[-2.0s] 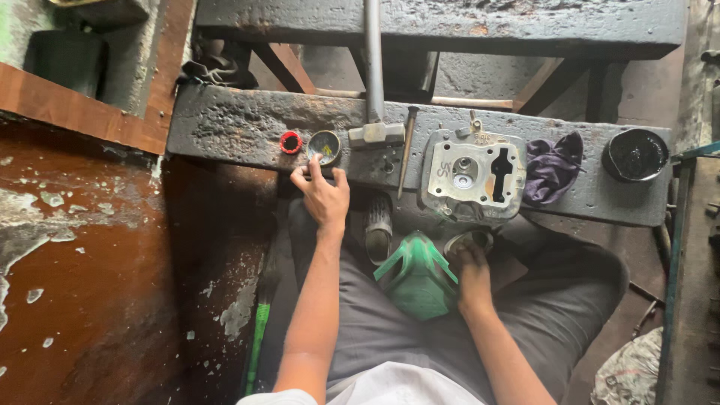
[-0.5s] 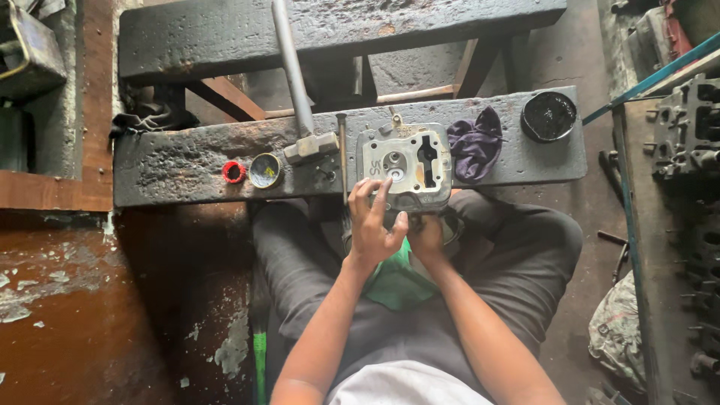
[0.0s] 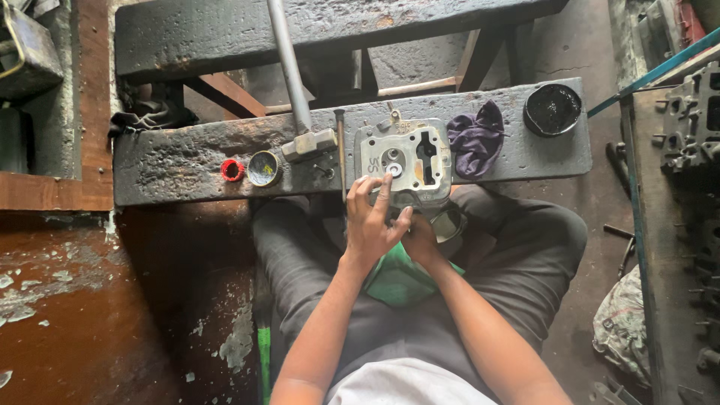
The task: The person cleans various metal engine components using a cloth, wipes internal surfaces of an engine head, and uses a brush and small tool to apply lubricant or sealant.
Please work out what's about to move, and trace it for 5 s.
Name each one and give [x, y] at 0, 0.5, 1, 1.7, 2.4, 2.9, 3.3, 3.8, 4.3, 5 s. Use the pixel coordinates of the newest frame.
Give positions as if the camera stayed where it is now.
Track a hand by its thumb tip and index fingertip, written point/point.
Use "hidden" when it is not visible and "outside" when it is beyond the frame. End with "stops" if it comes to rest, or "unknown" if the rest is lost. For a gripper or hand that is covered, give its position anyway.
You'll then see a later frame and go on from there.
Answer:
left hand: [408, 210]/[388, 174] [405, 214]/[381, 172] [402, 211]/[389, 177] [529, 207]/[508, 146] [508, 195]/[483, 165] [400, 230]/[390, 223] [403, 214]/[405, 215] [397, 218]/[400, 207] [401, 215]/[398, 209] [387, 223]/[403, 227]
right hand: [396, 225]/[397, 224] [396, 225]/[399, 226] [395, 227]/[391, 227] [397, 222]/[402, 216] [394, 225]/[396, 216] [407, 230]/[405, 220] [400, 231]/[407, 217] [415, 220]/[414, 216] [419, 215]/[416, 209] [394, 224]/[398, 216]

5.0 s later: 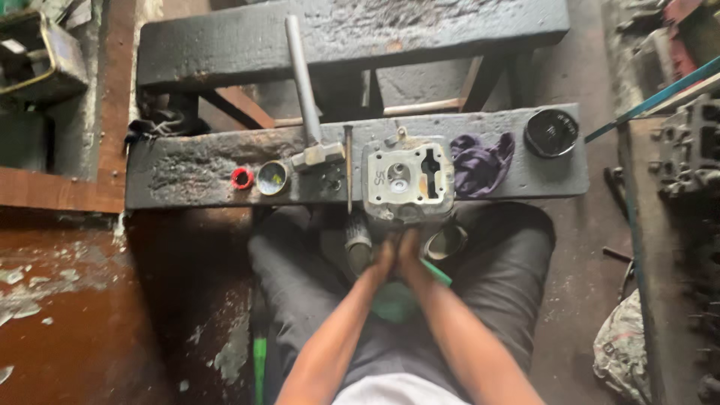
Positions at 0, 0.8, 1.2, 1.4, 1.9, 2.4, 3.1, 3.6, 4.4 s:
left hand: [392, 233]/[407, 237] [386, 225]/[396, 230] [396, 228]/[404, 235] [396, 247]/[407, 247] [397, 240]/[407, 237] [401, 235]/[406, 239] [396, 241]/[405, 237] [395, 245]/[404, 240] [394, 226]/[402, 224]
right hand: [399, 234]/[403, 227] [383, 248]/[388, 240] [383, 255]/[388, 246] [412, 217]/[417, 212] [410, 214]/[416, 209] [392, 238]/[400, 231] [409, 212]/[416, 205] [408, 206]/[416, 200] [382, 236]/[391, 226]

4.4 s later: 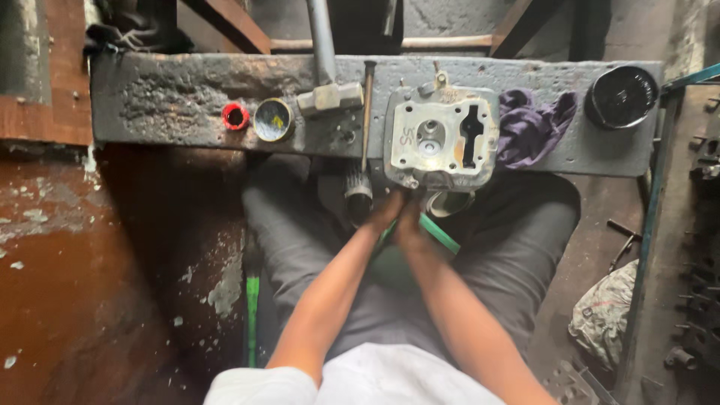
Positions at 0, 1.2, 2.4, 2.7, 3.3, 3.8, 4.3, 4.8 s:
gray rubber hose: hidden hidden [464, 207] [433, 191] [432, 204] [434, 205] [428, 207] [428, 202]
left hand: [407, 188]/[416, 186] [408, 206]/[416, 204] [295, 157]/[274, 132] [294, 151]/[274, 132] [301, 161]/[271, 143] [434, 200]/[423, 170] [433, 195]/[435, 162] [438, 193]/[433, 164]
right hand: [393, 198]/[403, 187] [422, 170]/[429, 163] [469, 204]/[465, 199] [435, 200]/[438, 186] [423, 213]/[426, 196] [424, 210]/[437, 198] [425, 211]/[430, 199] [426, 207]/[430, 195]

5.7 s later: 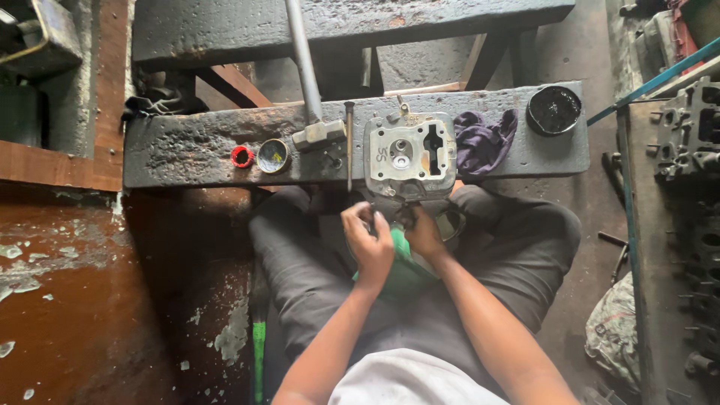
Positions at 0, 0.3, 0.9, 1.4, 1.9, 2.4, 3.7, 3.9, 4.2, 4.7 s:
gray rubber hose: [403, 216] [404, 215] [409, 215] [410, 219] hidden hidden hidden [399, 231] hidden hidden
left hand: [380, 215]/[369, 203] [402, 209]/[400, 203] [409, 207]/[408, 202] [412, 217]/[396, 202] [396, 232]/[406, 229] [400, 231]/[399, 219] [402, 185]/[403, 169] [405, 189]/[405, 172] [406, 188]/[405, 166] [408, 187]/[407, 172]
right hand: [405, 218]/[404, 208] [401, 223]/[407, 213] [410, 218]/[418, 213] [423, 205]/[430, 201] [403, 194]/[408, 192] [384, 218]/[382, 219] [402, 200]/[401, 188] [397, 214]/[395, 208] [399, 213]/[394, 205] [409, 197]/[407, 199]

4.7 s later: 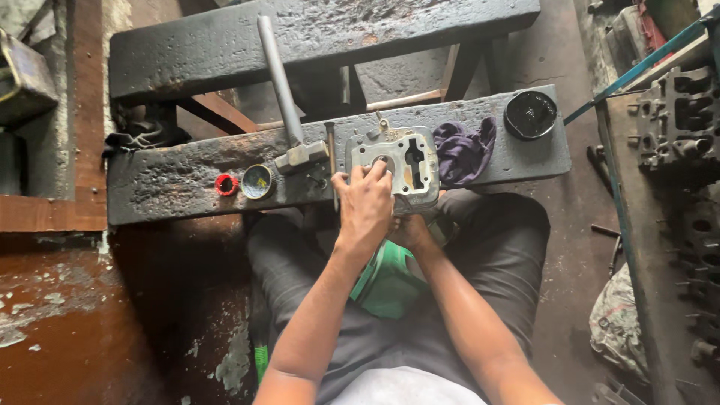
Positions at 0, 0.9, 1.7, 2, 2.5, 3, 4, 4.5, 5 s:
left hand: [391, 195]/[389, 181] [369, 228]/[378, 226] [373, 208]/[384, 206] [376, 208]/[385, 207] [383, 225]/[392, 216] [385, 232]/[390, 223] [366, 203]/[370, 202] [369, 200]/[371, 201] [360, 197]/[359, 195]
right hand: [394, 204]/[392, 206] [388, 187]/[392, 183] [390, 183]/[393, 179] [377, 214]/[380, 207] [392, 189]/[395, 186] [397, 185]/[399, 184] [403, 234]/[398, 235] [404, 233]/[412, 237] [516, 194]/[510, 198]

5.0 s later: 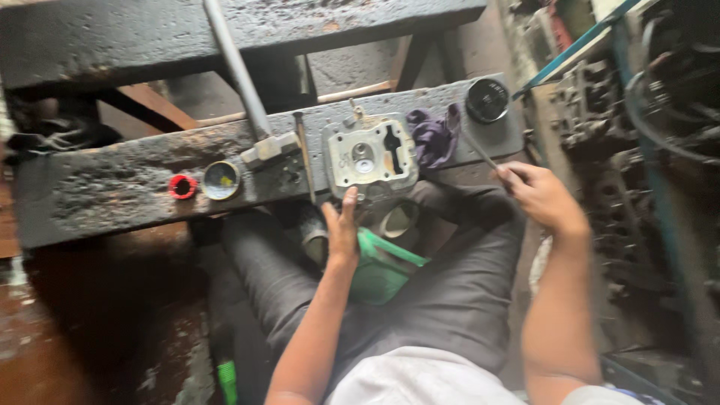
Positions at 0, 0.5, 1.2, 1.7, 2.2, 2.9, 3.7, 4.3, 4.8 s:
purple cloth: [434, 135] [434, 135] [493, 143] [393, 232] [377, 232] [443, 179] [365, 159] [406, 203] [356, 245]
gray rubber hose: [479, 151] [461, 110] [466, 125] stops
metal engine valve: [363, 166] [363, 166] [363, 166] [363, 166] [363, 166] [368, 162] [372, 160] [377, 158] hidden
left hand: [350, 194]/[342, 194] [352, 195]/[337, 191] [422, 231]/[374, 195] [365, 216]/[374, 216] [327, 201]/[332, 196] [351, 204]/[358, 196] [355, 205]/[358, 194] [397, 248]/[367, 209] [348, 236]/[359, 228]
right hand: [500, 177]/[493, 183] [467, 134]/[480, 138] [550, 152]/[547, 140] [423, 215]/[411, 209] [393, 280]/[377, 255] [463, 175]/[458, 144] [349, 169]/[364, 159] [416, 205]/[410, 190] [435, 248]/[429, 247]

